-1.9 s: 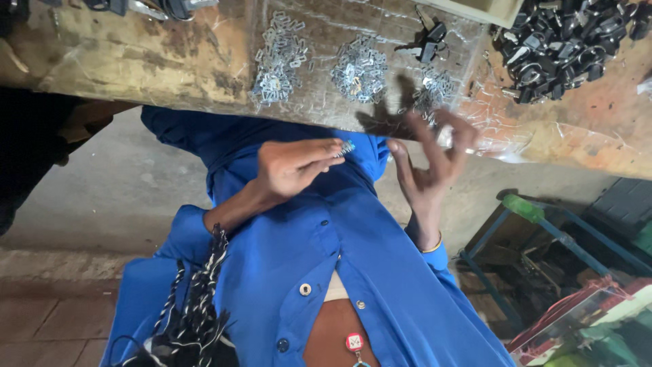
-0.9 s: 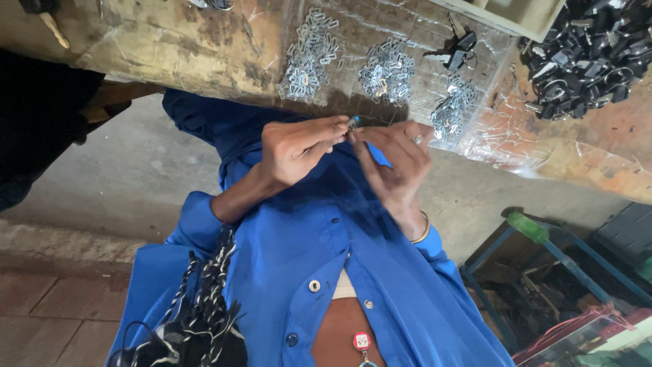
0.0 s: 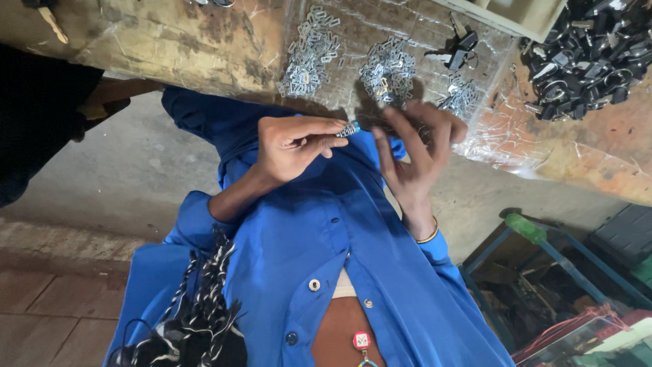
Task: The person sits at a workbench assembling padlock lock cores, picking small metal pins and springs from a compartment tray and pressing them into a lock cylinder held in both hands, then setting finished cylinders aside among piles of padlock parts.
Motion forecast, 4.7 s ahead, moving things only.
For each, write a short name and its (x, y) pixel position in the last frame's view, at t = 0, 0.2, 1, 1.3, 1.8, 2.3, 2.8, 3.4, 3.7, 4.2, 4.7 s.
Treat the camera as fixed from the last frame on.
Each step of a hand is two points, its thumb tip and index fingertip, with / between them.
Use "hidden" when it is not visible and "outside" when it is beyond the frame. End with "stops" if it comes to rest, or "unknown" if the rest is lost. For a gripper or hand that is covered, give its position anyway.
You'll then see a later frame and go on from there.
lock cylinder with blue cap: (348, 129) (343, 123) (346, 120) (347, 123) (314, 114) (325, 115) (352, 123) (367, 135) (359, 127) (355, 119) (355, 118)
left hand: (333, 137)/(337, 124) (328, 132)/(330, 120) (333, 134)/(334, 119) (334, 133)/(335, 119) (303, 127)/(301, 112) (315, 129)/(311, 117) (337, 134)/(340, 119) (349, 145)/(357, 133) (345, 138)/(346, 123) (346, 134)/(343, 118) (348, 135)/(345, 117)
right hand: (372, 131)/(382, 115) (363, 140)/(383, 115) (361, 133)/(368, 130) (350, 135)/(372, 124) (346, 107)/(361, 77) (357, 139)/(358, 131) (357, 135)/(369, 118) (373, 148)/(377, 136) (399, 142)/(417, 125) (400, 143)/(416, 127) (365, 138)/(367, 127)

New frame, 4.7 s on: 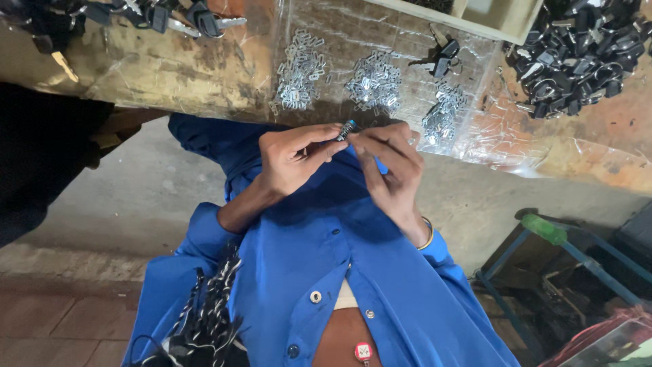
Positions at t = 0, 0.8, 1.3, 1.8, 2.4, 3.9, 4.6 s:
lock cylinder with blue cap: (345, 129) (346, 154) (348, 145) (340, 160) hidden hidden hidden
black-headed keys on a ring: (443, 56) (443, 56) (406, 139) (360, 159) hidden hidden hidden
left hand: (340, 146)/(335, 129) (342, 159)/(343, 144) (346, 149)/(342, 136) (336, 167)/(330, 153) (338, 148)/(331, 128) outside outside
right hand: (356, 148)/(356, 138) (424, 87)/(447, 61) (390, 145)/(399, 128) (349, 166)/(357, 156) (547, 93)/(572, 58) outside outside

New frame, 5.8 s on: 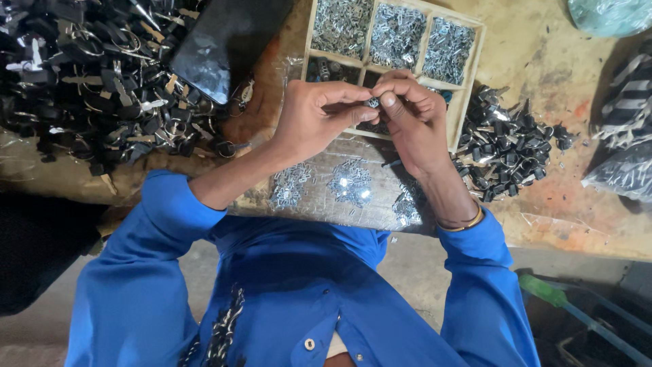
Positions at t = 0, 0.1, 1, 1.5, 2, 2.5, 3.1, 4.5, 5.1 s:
right hand: (385, 99)/(377, 94) (383, 100)/(376, 93) (380, 114)/(373, 105) (381, 122)/(379, 101) (396, 102)/(400, 99) (386, 102)/(387, 95) (382, 108)/(384, 103) (385, 108)/(379, 100) (414, 158)/(416, 149)

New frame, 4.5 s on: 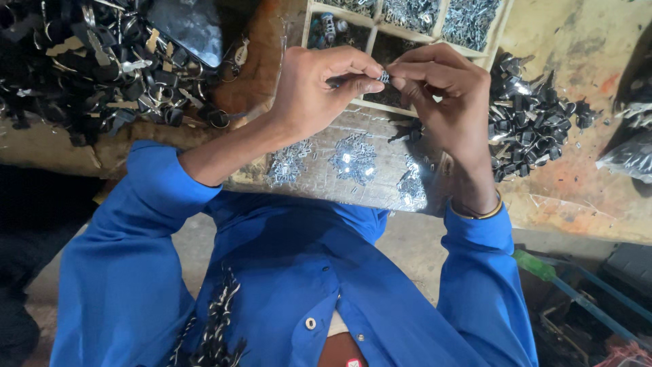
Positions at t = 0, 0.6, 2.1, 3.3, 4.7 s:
lock cylinder with blue cap: (384, 76) (389, 68) (335, 204) (328, 196) (312, 199)
left hand: (376, 82)/(376, 71) (378, 73)/(376, 59) (326, 215)/(325, 204) (322, 207)/(319, 193) (306, 211)/(303, 198)
right hand: (398, 76)/(393, 67) (426, 135)/(431, 125) (340, 214)/(347, 207) (358, 216)/(361, 214) (326, 207)/(330, 206)

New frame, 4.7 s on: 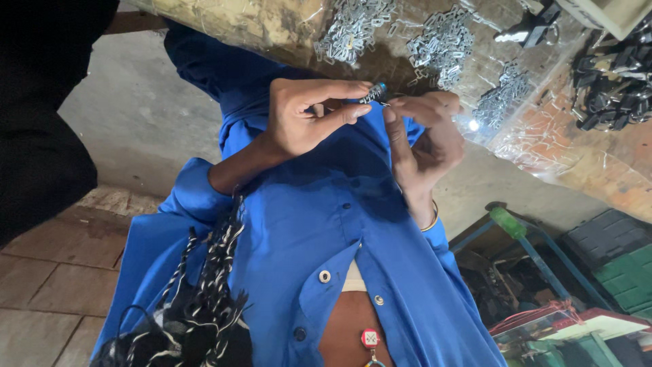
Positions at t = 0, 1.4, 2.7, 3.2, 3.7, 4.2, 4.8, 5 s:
lock cylinder with blue cap: (373, 94) (381, 99) (382, 95) (384, 92) (388, 94) (389, 114) (377, 97) (376, 94)
left hand: (359, 109)/(362, 89) (364, 114)/(371, 92) (371, 110)/(372, 89) (371, 109)/(373, 89) (374, 111)/(378, 90) (366, 123)/(378, 111) (357, 107)/(363, 94) (358, 103)/(363, 92)
right hand: (388, 109)/(398, 107) (387, 111)/(401, 96) (443, 128)/(482, 105) (438, 129)/(454, 123) (397, 112)/(413, 104) (383, 127)/(394, 123) (407, 107)/(420, 101) (408, 112)/(422, 101)

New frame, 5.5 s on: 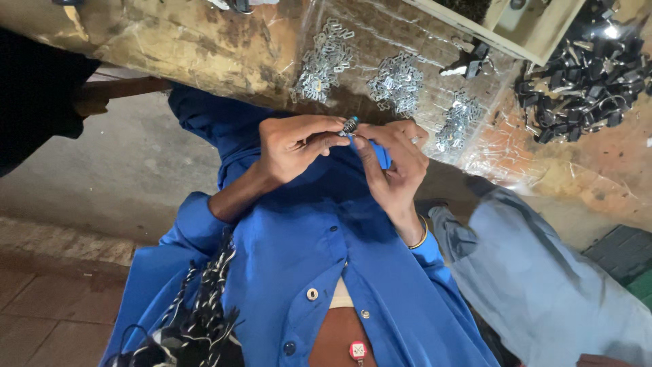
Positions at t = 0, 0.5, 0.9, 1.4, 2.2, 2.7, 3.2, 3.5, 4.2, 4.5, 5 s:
lock cylinder with blue cap: (348, 126) (361, 142) (361, 140) (355, 129) hidden hidden hidden hidden hidden hidden hidden
black-headed keys on a ring: (472, 60) (472, 60) (479, 66) (395, 136) (581, 106) hidden hidden hidden hidden hidden hidden
black-headed keys on a ring: hidden hidden hidden hidden hidden (536, 103) (598, 134) (501, 93) (479, 69) stops
left hand: (339, 138)/(339, 123) (347, 156)/(354, 144) (353, 138)/(364, 127) (356, 131)/(357, 117) (359, 164)/(361, 138) outside outside outside outside outside outside
right hand: (357, 139)/(363, 130) (352, 156)/(367, 137) (474, 84)/(499, 74) (395, 144)/(407, 129) (584, 98)/(606, 86) (536, 115)/(551, 102) (610, 107)/(611, 116) (515, 90)/(530, 103) outside outside outside

